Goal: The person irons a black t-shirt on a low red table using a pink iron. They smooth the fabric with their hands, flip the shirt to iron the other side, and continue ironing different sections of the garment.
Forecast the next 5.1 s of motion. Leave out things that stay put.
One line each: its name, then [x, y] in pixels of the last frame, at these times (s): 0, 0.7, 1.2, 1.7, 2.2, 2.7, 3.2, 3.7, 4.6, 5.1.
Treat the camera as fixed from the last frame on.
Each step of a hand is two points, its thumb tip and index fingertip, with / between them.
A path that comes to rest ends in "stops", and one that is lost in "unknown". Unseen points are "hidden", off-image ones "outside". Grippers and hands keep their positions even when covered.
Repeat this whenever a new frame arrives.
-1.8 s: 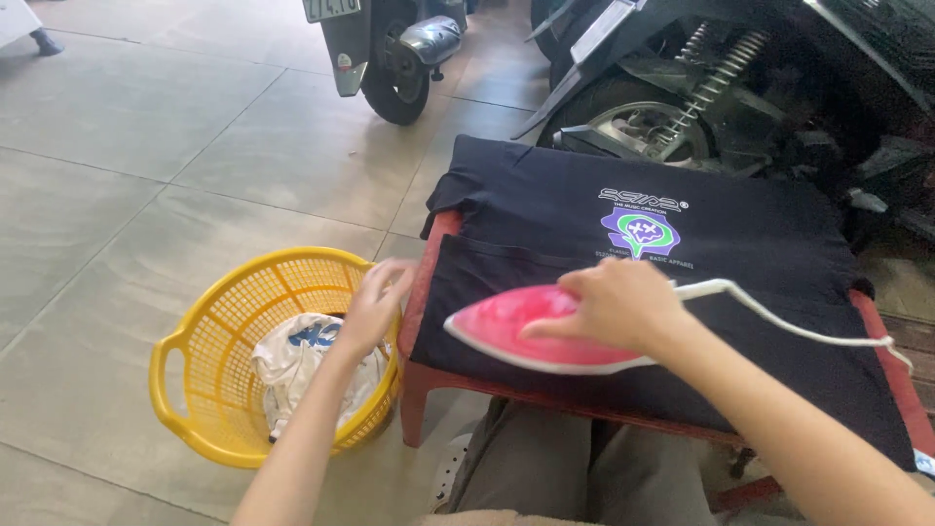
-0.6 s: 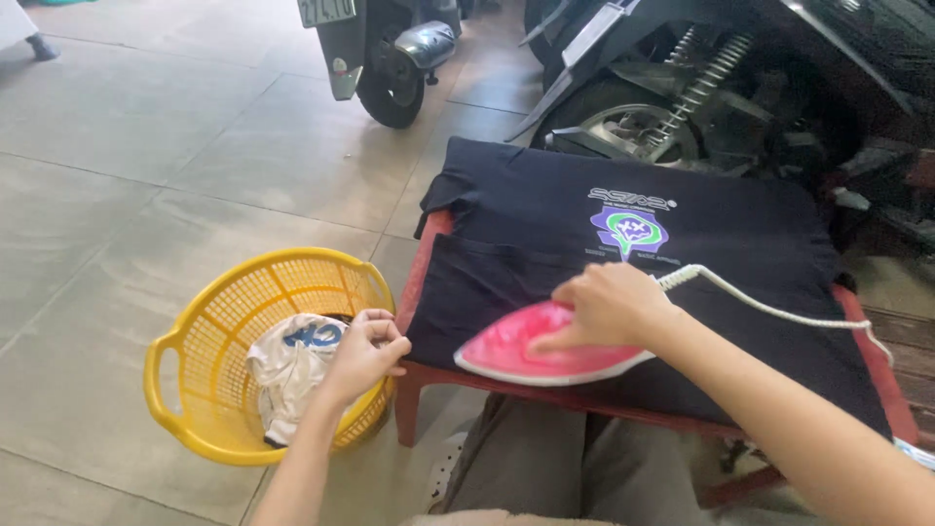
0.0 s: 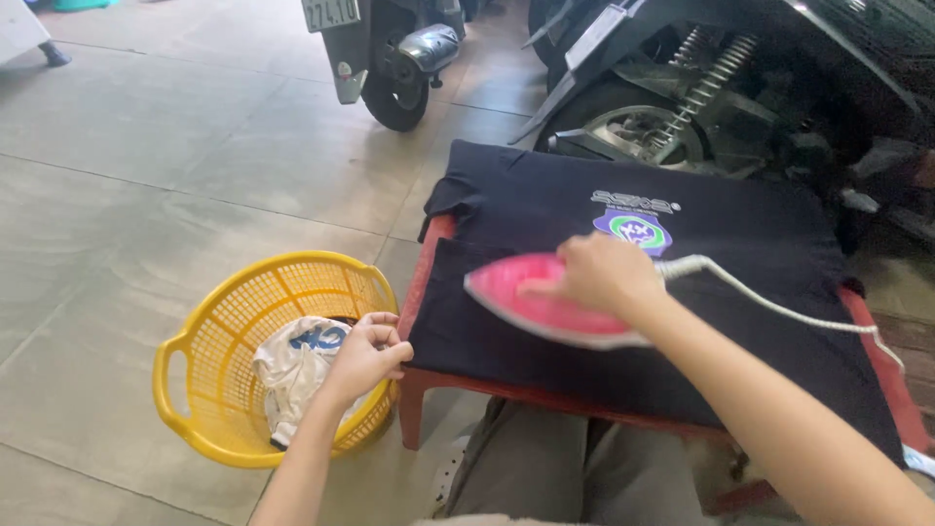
pink iron: [567, 300] [571, 332] [696, 316] [551, 364] [807, 415] outside outside outside outside outside
black printed t-shirt: [643, 275] [647, 271] [644, 271] [641, 284] [627, 281] [618, 285] [618, 285] [618, 285] [639, 295] [626, 324]
left hand: [415, 350]/[402, 358] [418, 352]/[403, 358] [420, 347]/[403, 358] [415, 346]/[403, 359] [412, 345]/[399, 357] [445, 319]/[430, 287] [537, 290]/[537, 260] [550, 286]/[545, 260] [555, 291]/[541, 285] [531, 478]/[499, 462]
right hand: [516, 299]/[566, 280] [520, 330]/[570, 305] [650, 296]/[702, 292] [508, 377]/[554, 332] [758, 395]/[810, 371] outside outside outside outside [824, 411]/[784, 404]

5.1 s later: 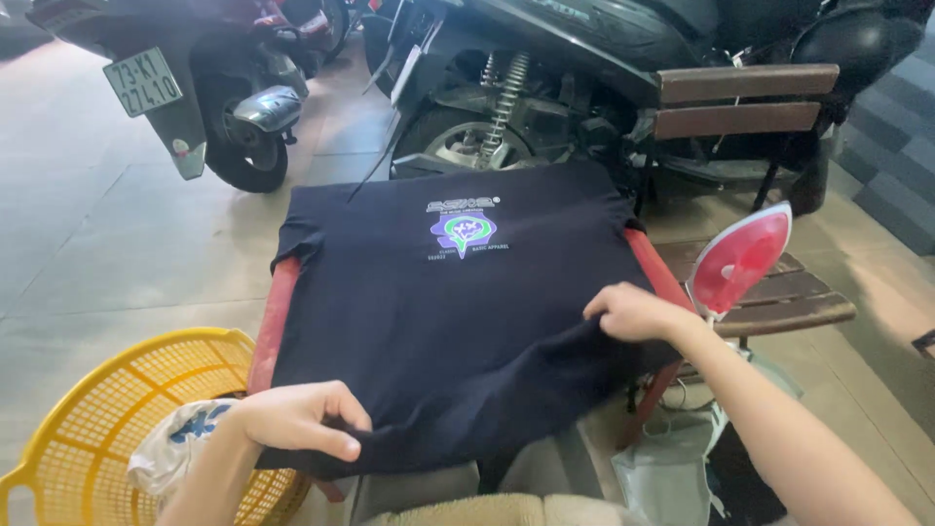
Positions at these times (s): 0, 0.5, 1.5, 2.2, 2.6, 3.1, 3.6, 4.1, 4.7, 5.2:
black printed t-shirt: [460, 307] [455, 352] [442, 332] [427, 316] [416, 304] [413, 304] [419, 304] [419, 295] [420, 298] [409, 303]
left hand: [365, 458]/[339, 456] [408, 505]/[422, 501] [302, 290]/[293, 294] [520, 213]/[520, 202] [534, 211]/[524, 205] [573, 307]/[559, 289] [569, 321]/[566, 315] [569, 320]/[568, 314] [571, 315]/[566, 312] [575, 234]/[581, 219]

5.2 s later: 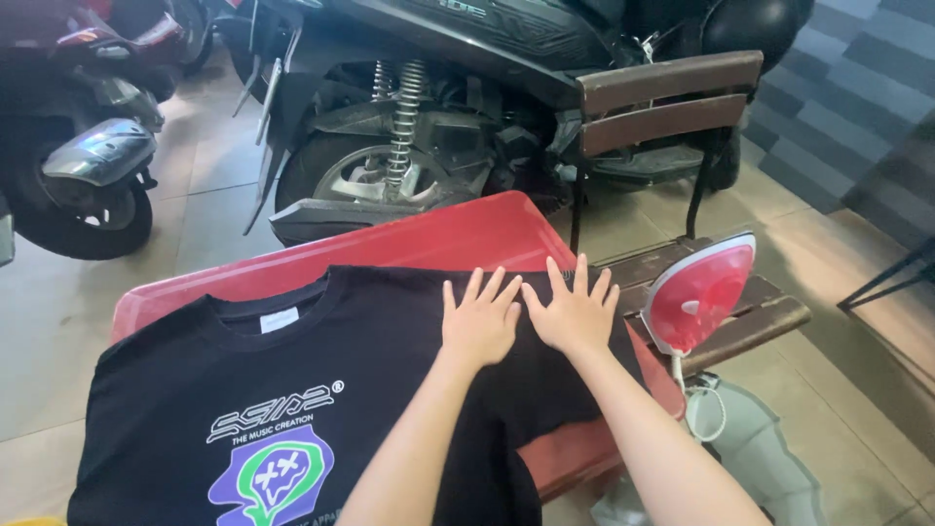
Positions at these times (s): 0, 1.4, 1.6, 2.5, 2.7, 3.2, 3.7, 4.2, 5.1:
pink iron: [697, 295] [697, 295] [698, 295] [699, 290] [654, 325] [580, 361] [592, 364] [597, 352] [560, 345]
left hand: [513, 310]/[517, 283] [664, 452]/[659, 402] [642, 400]/[640, 353] [544, 461]/[500, 360] [541, 466]/[480, 357] [535, 487]/[476, 359] [531, 501]/[476, 361] stops
right hand: [524, 288]/[550, 265] [713, 309]/[747, 295] [674, 320]/[716, 313] [698, 296]/[707, 297] [641, 284]/[677, 315] [544, 345]/[571, 355] [549, 352]/[580, 351] [556, 346]/[596, 340] [531, 273]/[571, 327]

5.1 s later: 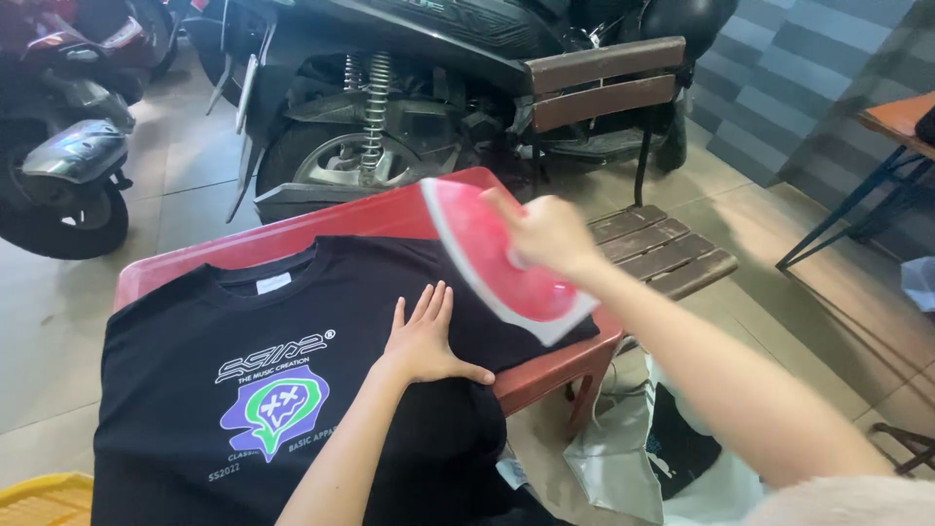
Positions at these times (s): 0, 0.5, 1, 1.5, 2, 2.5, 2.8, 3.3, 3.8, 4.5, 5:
pink iron: [511, 263] [505, 283] [559, 306] [650, 307] [506, 303] [500, 293] [496, 290] [502, 299] [572, 257] [516, 288] [517, 279]
left hand: [498, 384]/[449, 293] [494, 381]/[447, 289] [494, 380]/[448, 293] [482, 324]/[455, 293] [442, 284]/[436, 260] stops
right hand: [482, 200]/[520, 251] [455, 247]/[506, 256] [508, 284]/[557, 277] [598, 278]/[640, 275] [476, 265]/[480, 258] [466, 257]/[477, 258] [467, 254]/[479, 255] [471, 259]/[479, 260] [545, 227]/[550, 226] [479, 262]/[480, 255] [482, 251]/[482, 244]

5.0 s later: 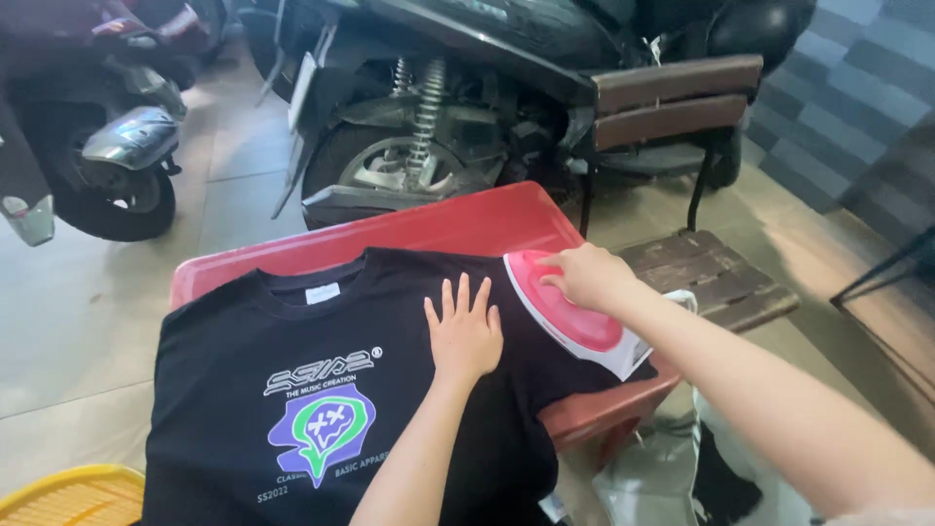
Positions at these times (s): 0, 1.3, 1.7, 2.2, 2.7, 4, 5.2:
pink iron: [574, 310] [544, 312] [553, 331] [632, 308] [710, 269] [672, 309] [672, 309]
black printed t-shirt: [351, 392] [351, 392] [351, 392] [351, 392] [351, 392] [353, 423] [482, 384]
left hand: [495, 306]/[487, 281] [488, 311]/[480, 279] [490, 309]/[482, 278] [490, 308]/[483, 279] [494, 307]/[483, 276] [149, 445]/[139, 436] [360, 377]/[352, 385]
right hand: [540, 278]/[539, 269] [519, 280]/[523, 275] [532, 295]/[536, 294] [611, 269]/[612, 268] [704, 259]/[717, 269] [612, 281]/[613, 286] [622, 274]/[625, 269]

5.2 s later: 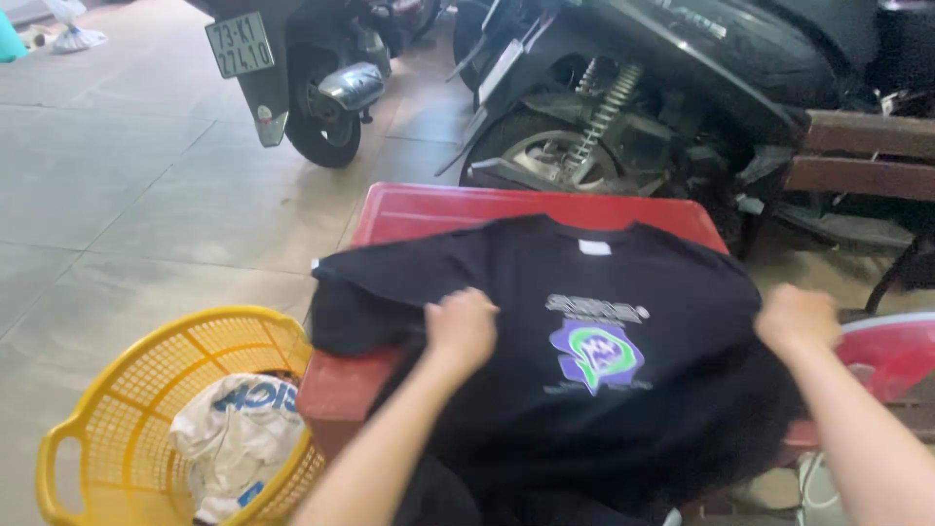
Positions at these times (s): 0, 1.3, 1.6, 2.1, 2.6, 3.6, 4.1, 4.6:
black printed t-shirt: [584, 365] [591, 335] [598, 328] [580, 348] [578, 353] [564, 350] [583, 354] [582, 346]
left hand: [490, 309]/[480, 314] [370, 254]/[369, 241] [369, 243]/[372, 218] [371, 326]/[351, 310] [355, 363]/[343, 365] [351, 328]/[338, 346] [393, 293]/[396, 269] [375, 254]/[362, 256]
right hand: [773, 313]/[777, 311] [707, 246]/[716, 243] [587, 242]/[594, 228] [408, 379]/[441, 388] [433, 382]/[437, 383] [422, 321]/[424, 288] [410, 377]/[400, 344] [360, 372]/[354, 323]

